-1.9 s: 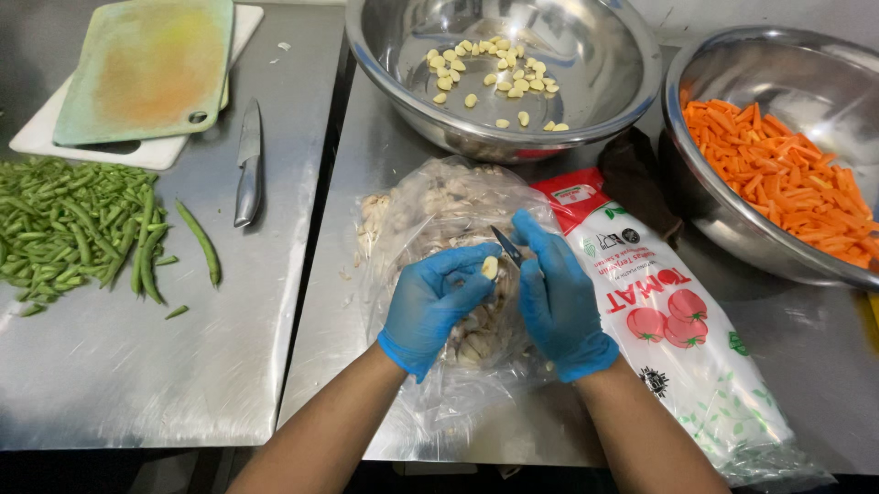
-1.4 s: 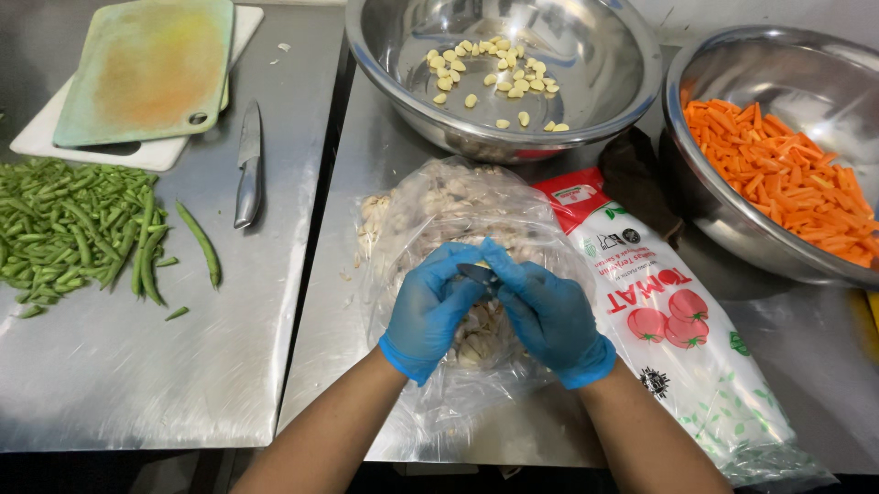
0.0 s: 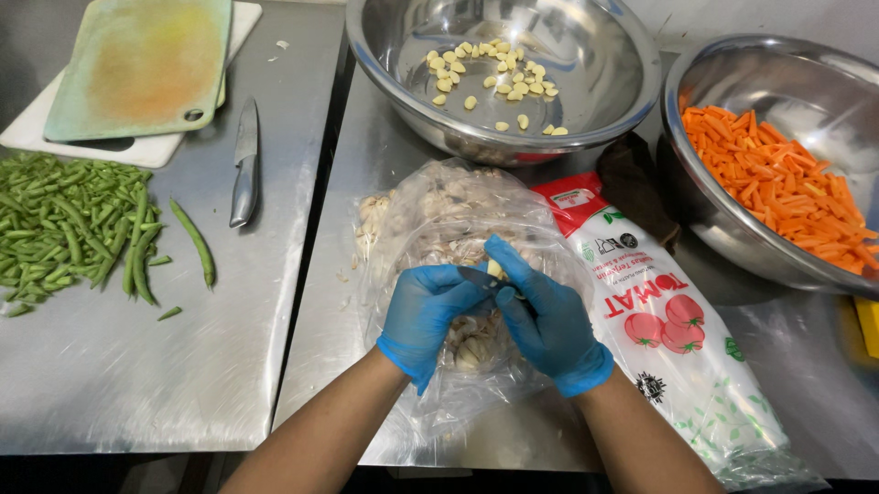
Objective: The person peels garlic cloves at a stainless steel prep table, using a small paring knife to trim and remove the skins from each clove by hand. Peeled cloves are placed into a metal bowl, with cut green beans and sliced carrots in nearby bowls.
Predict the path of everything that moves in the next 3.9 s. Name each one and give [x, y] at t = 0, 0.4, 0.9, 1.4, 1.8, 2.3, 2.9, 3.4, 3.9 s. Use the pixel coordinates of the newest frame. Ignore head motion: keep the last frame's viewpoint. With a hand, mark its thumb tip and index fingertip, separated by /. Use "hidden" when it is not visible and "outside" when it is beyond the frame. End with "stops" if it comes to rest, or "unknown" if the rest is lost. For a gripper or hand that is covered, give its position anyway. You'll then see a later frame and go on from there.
small paring knife: [494, 285] [528, 277] [569, 309] [567, 356] [629, 352] [639, 377] [624, 341] [536, 336] [517, 317]
pale garlic clove: [494, 268] [516, 270] hidden hidden hidden hidden hidden hidden hidden
clear plastic bag of garlic: [461, 285] [461, 285] [461, 285] [461, 285] [461, 285] [507, 328] [514, 332] [493, 322] [483, 315]
left hand: [494, 268]/[511, 259] [528, 251]/[541, 252] [841, 38]/outside outside outside [596, 362]/[589, 348] [572, 335]/[579, 312] [535, 345]/[540, 290] [505, 333]/[504, 313]
right hand: [500, 294]/[500, 245] [533, 273]/[521, 235] [573, 314]/[556, 294] [578, 374]/[567, 353] [611, 353]/[618, 309] [610, 353]/[595, 323] [596, 344]/[606, 307] [522, 353]/[526, 334] [520, 334]/[507, 300]

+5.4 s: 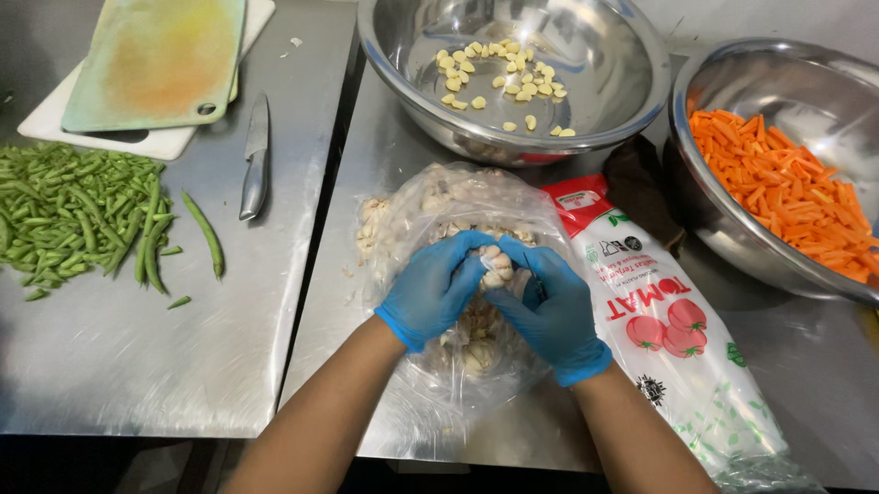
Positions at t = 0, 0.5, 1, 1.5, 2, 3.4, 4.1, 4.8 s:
small paring knife: hidden [557, 259] [552, 256] [551, 253] [518, 267] [531, 252] [548, 265] [548, 278]
garlic bulb: [494, 265] [504, 248] [495, 238] [488, 247] [487, 266] [503, 268] [490, 264] [497, 275]
left hand: [503, 249]/[505, 234] [503, 226]/[511, 202] [507, 235]/[513, 205] [500, 245]/[498, 212] [511, 261]/[509, 250] [526, 281]/[519, 253] [524, 255]/[519, 250] [525, 272]/[518, 284]
right hand: [494, 287]/[506, 243] [513, 271]/[522, 234] [507, 268]/[518, 226] [500, 275]/[514, 234] [491, 290]/[496, 266] [516, 269]/[502, 267] [516, 267]/[512, 249] [509, 274]/[510, 280]

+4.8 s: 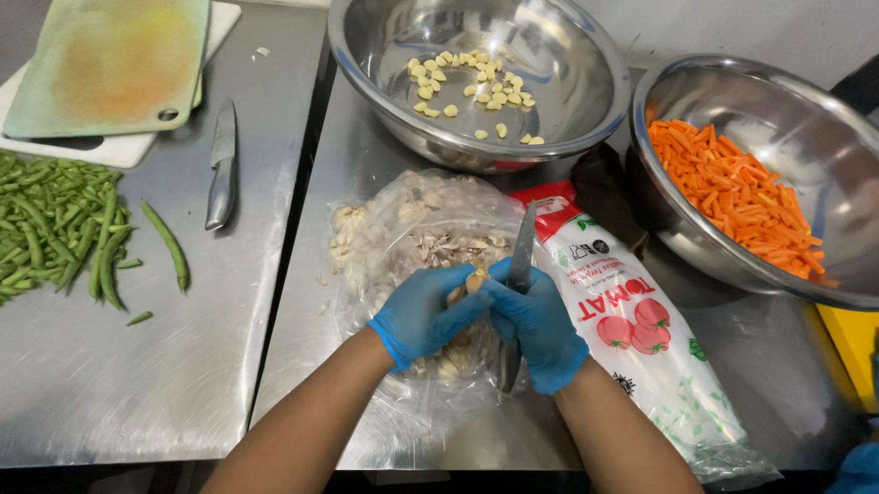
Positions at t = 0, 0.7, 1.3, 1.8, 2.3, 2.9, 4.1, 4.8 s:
small paring knife: [518, 285] [528, 283] [533, 281] [537, 281] [556, 282] [528, 258] [495, 286] [527, 276]
garlic bulb: [470, 284] [455, 296] [457, 292] [468, 283] [452, 283] [476, 315] [455, 270] [471, 285]
small garlic clove: hidden hidden hidden hidden hidden hidden [475, 282] [491, 271]
left hand: [496, 281]/[490, 292] [485, 268]/[501, 286] [475, 243]/[487, 249] [498, 270]/[503, 269] [464, 244]/[467, 243] [504, 302]/[502, 289] [470, 243]/[481, 247] [496, 275]/[493, 265]
right hand: [481, 283]/[483, 288] [506, 274]/[498, 282] [498, 281]/[491, 274] [496, 285]/[498, 277] [511, 276]/[526, 244] [500, 266]/[518, 238] [472, 293]/[476, 267] [498, 278]/[496, 280]

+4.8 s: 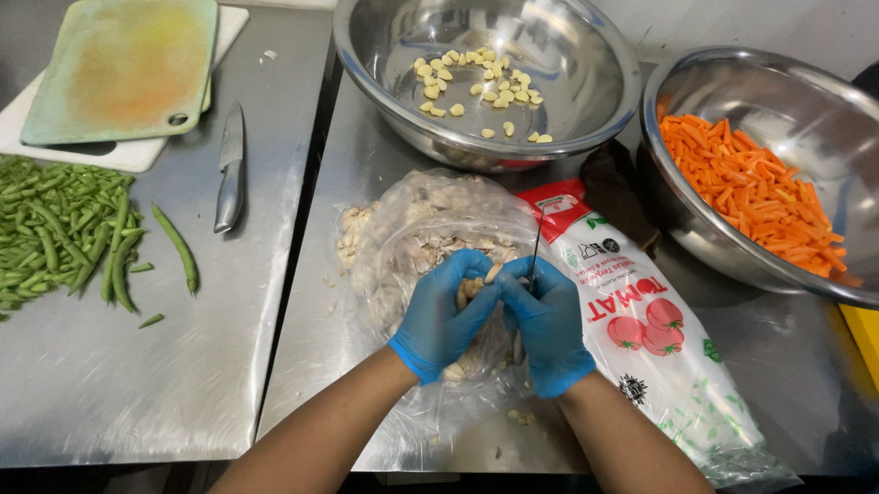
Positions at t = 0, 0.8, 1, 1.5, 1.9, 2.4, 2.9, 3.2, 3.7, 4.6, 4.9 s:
small paring knife: [532, 279] [490, 277] [492, 273] [489, 310] [494, 326] [497, 311] [512, 294] [511, 291] [512, 292] [479, 277] [483, 280]
garlic bulb: [471, 288] [455, 295] [451, 296] [440, 300] [447, 307] [456, 315] [459, 300] [455, 284] [457, 275] [435, 280] [436, 276]
small garlic clove: [493, 273] [474, 272] [469, 274] [477, 297] [479, 316] [494, 315] [492, 282] [488, 274] [483, 269] [467, 265] [465, 261]
left hand: [498, 278]/[494, 266] [475, 250]/[494, 257] [490, 268]/[509, 266] [479, 309]/[504, 302] [479, 325]/[479, 338] [498, 326]/[496, 328] [497, 282]/[499, 268] [490, 267]/[502, 260] [493, 258]/[502, 255] [475, 265]/[484, 265] [472, 261]/[479, 260]
right hand: [501, 280]/[499, 283] [492, 290]/[484, 249] [492, 288]/[486, 254] [492, 321]/[474, 282] [496, 337]/[475, 303] [502, 325]/[485, 309] [520, 280]/[502, 291] [522, 278]/[499, 287] [526, 275]/[507, 299] [487, 295]/[477, 251] [487, 293]/[478, 248]

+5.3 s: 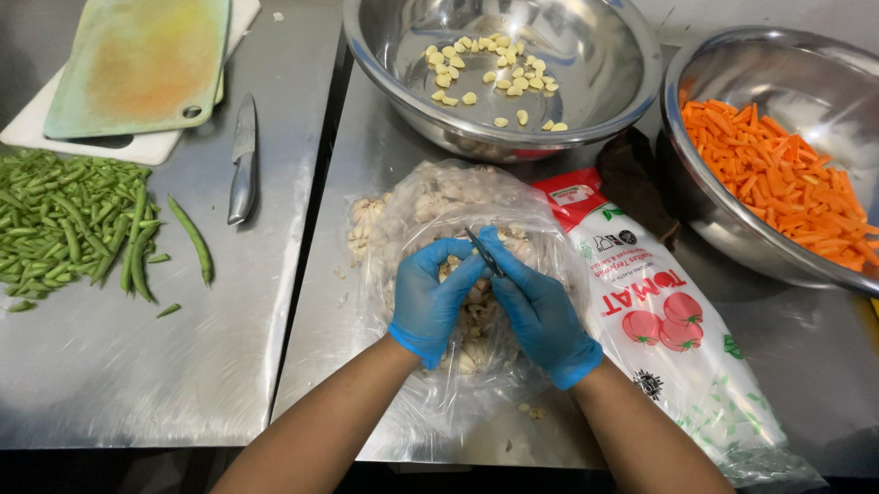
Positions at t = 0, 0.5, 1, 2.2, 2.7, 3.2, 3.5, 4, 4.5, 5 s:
garlic bulb: [448, 268] [444, 260] [442, 268] [442, 260] [448, 249] [450, 266] [449, 264] [446, 263] [455, 273] [451, 272]
small garlic clove: [477, 252] [478, 243] [480, 254] [482, 248] [478, 237] [489, 250] [486, 248] [489, 247] [494, 258] [491, 255]
left hand: [487, 252]/[491, 247] [483, 241]/[489, 228] [478, 251]/[483, 236] [479, 244]/[472, 227] [480, 236]/[485, 215] [490, 250]/[498, 230] [491, 249]/[494, 230] [486, 250]/[493, 233] [497, 262]/[500, 243] [490, 261]/[498, 252]
right hand: [499, 284]/[490, 236] [502, 280]/[487, 238] [498, 293]/[489, 242] [497, 283]/[487, 235] [508, 270]/[504, 222] [507, 287]/[503, 227] [502, 282]/[494, 231] [505, 284]/[505, 221] [506, 281]/[497, 237] [504, 290]/[502, 226]

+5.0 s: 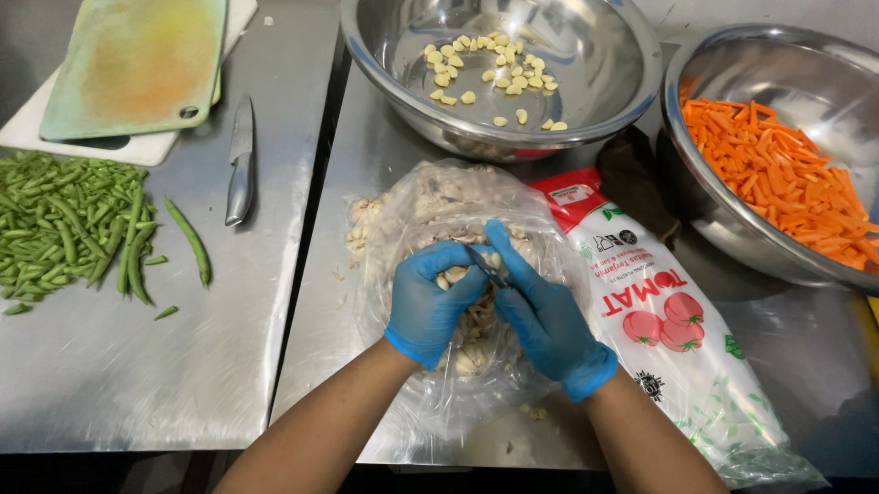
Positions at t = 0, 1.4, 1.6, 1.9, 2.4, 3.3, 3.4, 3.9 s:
small paring knife: [494, 277] [494, 268] [507, 267] [501, 263] [510, 271] [512, 263] [507, 266] [576, 260]
left hand: [491, 266]/[498, 256] [498, 261]/[502, 254] [504, 258]/[510, 247] [506, 253]/[505, 237] [502, 258]/[503, 239] [514, 260]/[508, 240] [502, 256]/[503, 240] [480, 254]/[495, 232]
right hand: [504, 295]/[502, 230] [503, 288]/[499, 238] [511, 285]/[500, 245] [505, 282]/[497, 241] [513, 278]/[497, 241] [517, 277]/[501, 243] [510, 279]/[496, 246] [542, 260]/[564, 219]

